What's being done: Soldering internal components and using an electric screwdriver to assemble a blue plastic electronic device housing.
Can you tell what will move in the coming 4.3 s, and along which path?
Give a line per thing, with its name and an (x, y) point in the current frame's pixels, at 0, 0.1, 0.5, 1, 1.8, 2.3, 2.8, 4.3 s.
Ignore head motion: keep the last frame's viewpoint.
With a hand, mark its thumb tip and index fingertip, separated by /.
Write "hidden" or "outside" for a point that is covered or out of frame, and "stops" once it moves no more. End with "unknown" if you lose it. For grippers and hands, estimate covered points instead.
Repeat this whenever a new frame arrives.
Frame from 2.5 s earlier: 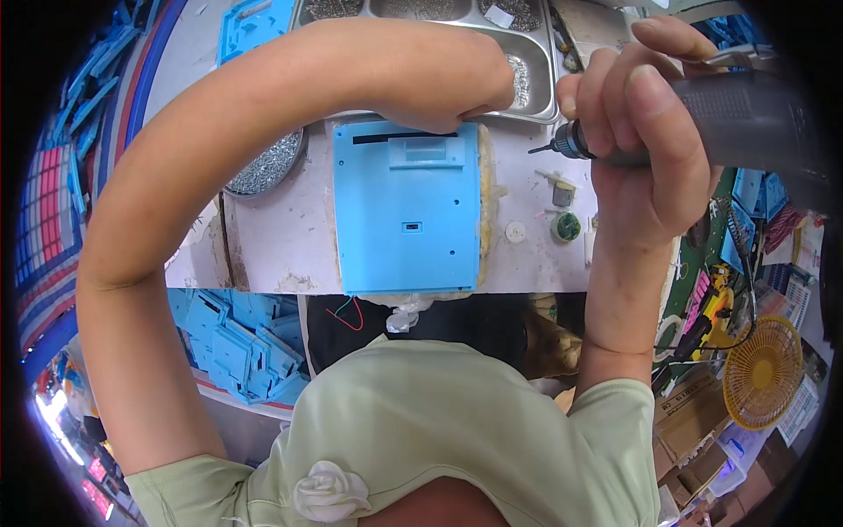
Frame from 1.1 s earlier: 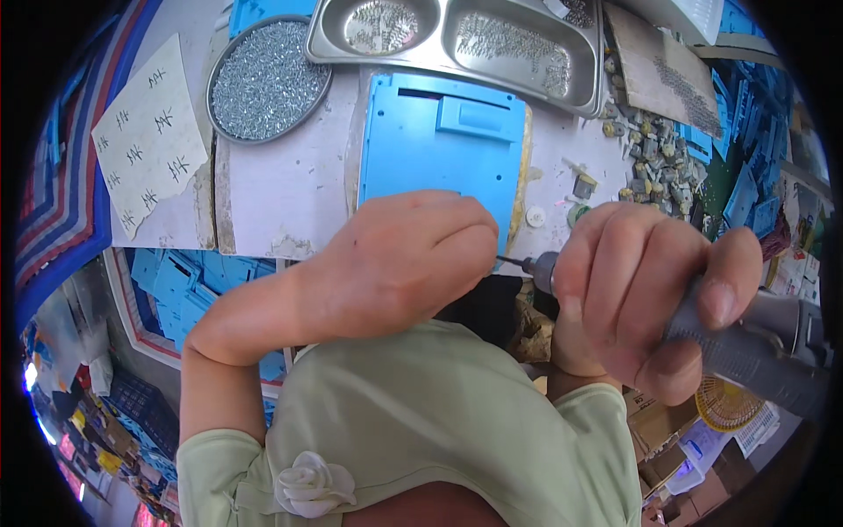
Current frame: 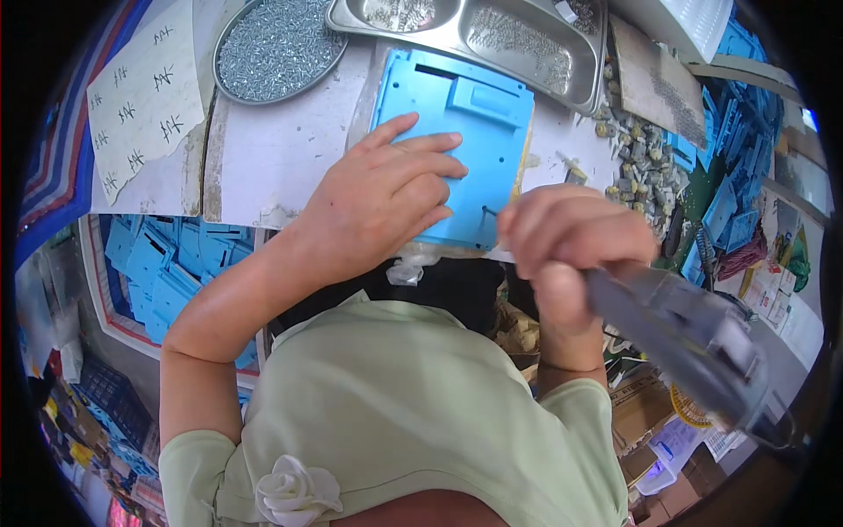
grey electric screwdriver: (652, 323) (640, 324) (679, 249) (713, 117) (655, 299) (685, 282) (707, 105) (691, 31)
left hand: (438, 210)/(441, 194) (440, 210)/(444, 195) (440, 213)/(444, 195) (437, 215)/(440, 198) (437, 200)/(428, 184) (438, 210)/(436, 190) (445, 249)/(443, 243) (433, 144)/(430, 121)
right hand: (533, 280)/(573, 268) (506, 267)/(547, 257) (553, 182)/(584, 182) (620, 61)/(640, 60) (536, 281)/(562, 244) (555, 311)/(544, 261) (677, 133)/(678, 72) (666, 48)/outside

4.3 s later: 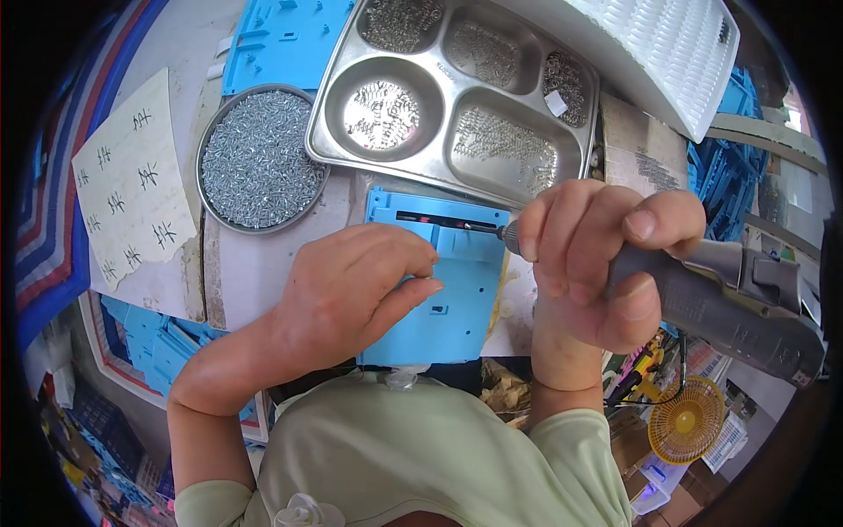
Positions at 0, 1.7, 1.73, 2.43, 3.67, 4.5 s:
grey electric screwdriver: (678, 290) (676, 445) (677, 446) (675, 453) (705, 279) (654, 415)
left hand: (419, 286)/(417, 272) (456, 313)/(459, 317) (456, 313)/(458, 317) (456, 314)/(455, 315) (382, 290)/(375, 287) (417, 296)/(418, 288)
right hand: (644, 299)/(647, 198) (664, 476)/(704, 433) (664, 476)/(705, 434) (662, 481)/(703, 438) (648, 236)/(662, 186) (633, 456)/(667, 390)

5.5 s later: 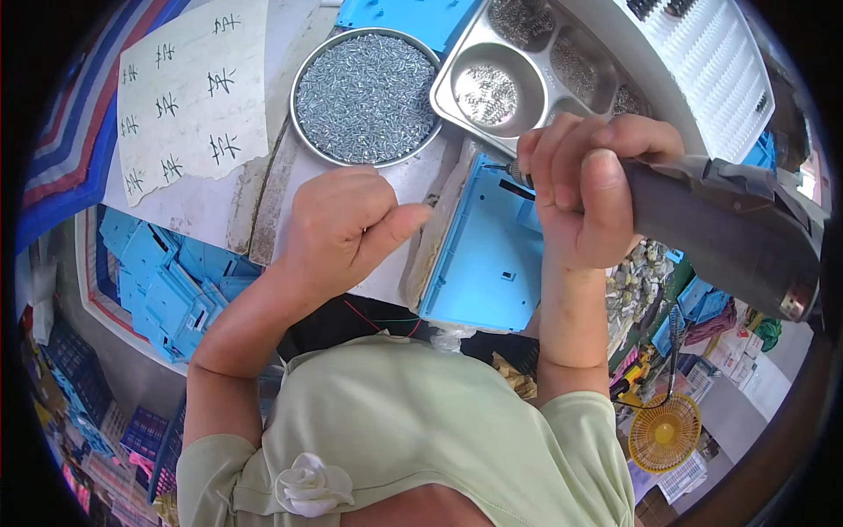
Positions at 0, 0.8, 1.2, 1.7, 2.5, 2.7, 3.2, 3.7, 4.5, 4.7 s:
grey electric screwdriver: (685, 213) (657, 263) (640, 379) (570, 402) (559, 473) (538, 465) (637, 463) (682, 333) (721, 415) (723, 338)
closed blue plastic housing: (491, 246) (491, 246) (491, 246) (491, 246) (491, 246) (491, 246) (491, 246) (494, 244) (246, 253) (163, 299)
left hand: (416, 216)/(380, 222) (446, 230)/(452, 211) (444, 251)/(450, 231) (355, 104)/(350, 103) (424, 303)/(435, 295) (383, 274)/(404, 252) (474, 290)/(505, 285) (470, 288)/(499, 275) (204, 278)/(166, 262) (173, 316)/(168, 319)
right hand: (589, 157)/(597, 129) (546, 241)/(577, 190) (605, 379)/(615, 296) (441, 341)/(478, 323) (519, 461)/(543, 405) (447, 416)/(473, 398) (599, 443)/(635, 401) (642, 302)/(653, 282) (703, 388)/(720, 358) (706, 319)/(716, 286)

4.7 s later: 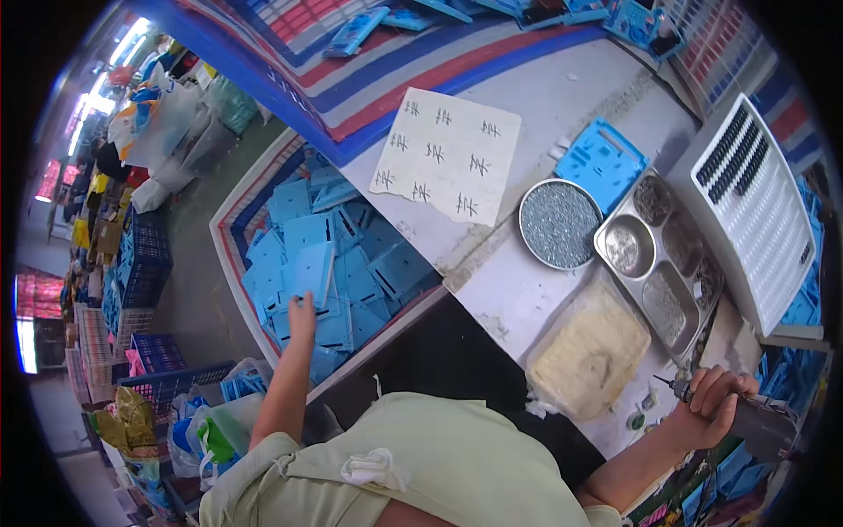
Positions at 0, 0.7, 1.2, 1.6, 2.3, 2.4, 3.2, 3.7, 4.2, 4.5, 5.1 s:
grey electric screwdriver: (744, 415) (763, 432) (773, 346) stops
open blue housing with brown circuit board: (356, 32) (360, 22) (562, 129) (612, 348) (602, 350) stops
left hand: (307, 290)/(297, 291) (375, 53)/(350, 41) (509, 107)/(499, 66) (601, 310)/(634, 304) (538, 389)/(563, 378) (549, 397)/(575, 378) (511, 362)/(510, 360) (523, 379)/(533, 370) (514, 381)/(525, 375) (516, 380)/(526, 373) (513, 375)/(534, 370)
right hand: (732, 401)/(740, 377) (746, 414)/(750, 399) (686, 363)/(685, 347) (638, 345)/(618, 326) (614, 362)/(619, 360) (608, 365)/(616, 368) (543, 389)/(561, 370) (528, 389)/(549, 366) (752, 209)/(754, 196) (761, 201)/(762, 199) (588, 396)/(596, 390)

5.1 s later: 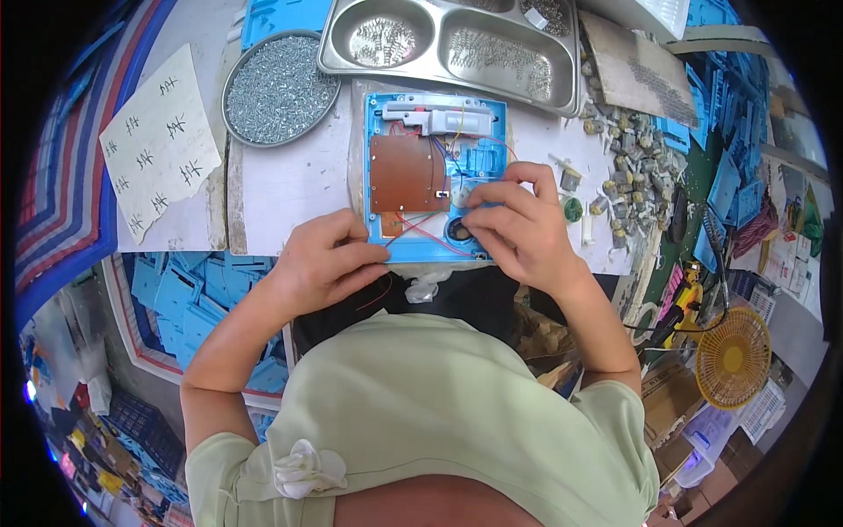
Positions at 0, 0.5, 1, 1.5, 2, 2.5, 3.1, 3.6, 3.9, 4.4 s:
white plastic latch: hidden hidden hidden hidden hidden hidden hidden (493, 209) (472, 278) (555, 272)
small metal spring: hidden hidden hidden hidden (598, 138) (511, 114) (470, 119) (468, 204) (442, 274) (525, 277)
left hand: (375, 272)/(384, 254) (364, 275)/(375, 256) (357, 295)/(373, 259) (525, 80)/(527, 75) (509, 64)/(505, 53) (502, 120)/(512, 80) (453, 115)/(444, 106) (453, 200)/(452, 183) (429, 272)/(435, 249) (468, 202)/(478, 183)
right hand: (475, 231)/(474, 221) (463, 240)/(470, 231) (607, 141)/(607, 127) (610, 122)/(612, 108) (598, 147)/(600, 133) (518, 114)/(510, 103) (522, 80)/(520, 50) (490, 193)/(492, 166) (471, 290)/(471, 255) (557, 291)/(555, 258)

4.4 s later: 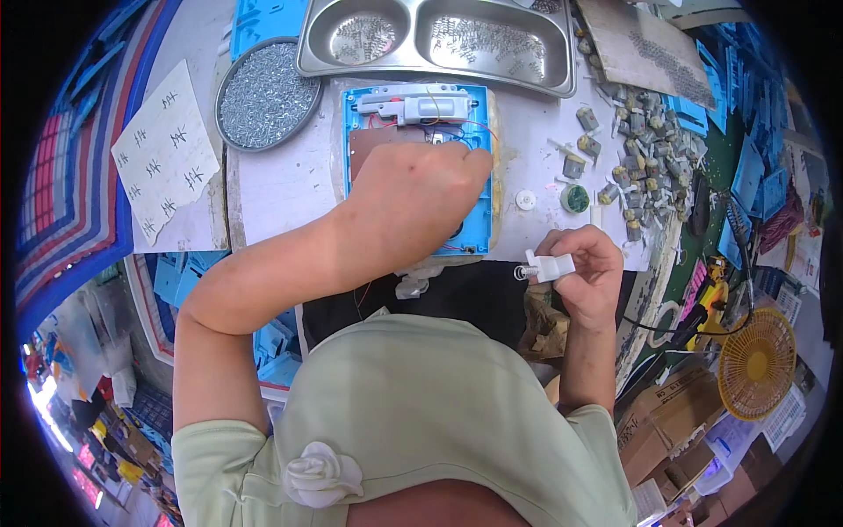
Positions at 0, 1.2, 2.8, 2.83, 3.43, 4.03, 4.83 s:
white plastic latch: (551, 266) (469, 188) stops
small metal spring: (520, 273) (440, 187) hidden hidden hidden hidden hidden
small grey motor: hidden hidden (676, 189) (676, 191) (615, 196) (604, 194) (616, 197)
left hand: (460, 193)/(468, 173) (426, 193)/(421, 175) (628, 35)/(619, 21) (625, 35)/(617, 22) (651, 43)/(644, 37) (616, 33)/(613, 26) (650, 38)/(645, 32)
right hand: (555, 288)/(554, 251) (493, 203)/(494, 178) (684, 221)/(672, 210) (685, 225)/(673, 214) (614, 215)/(622, 181) (602, 214)/(607, 177) (615, 223)/(621, 188)

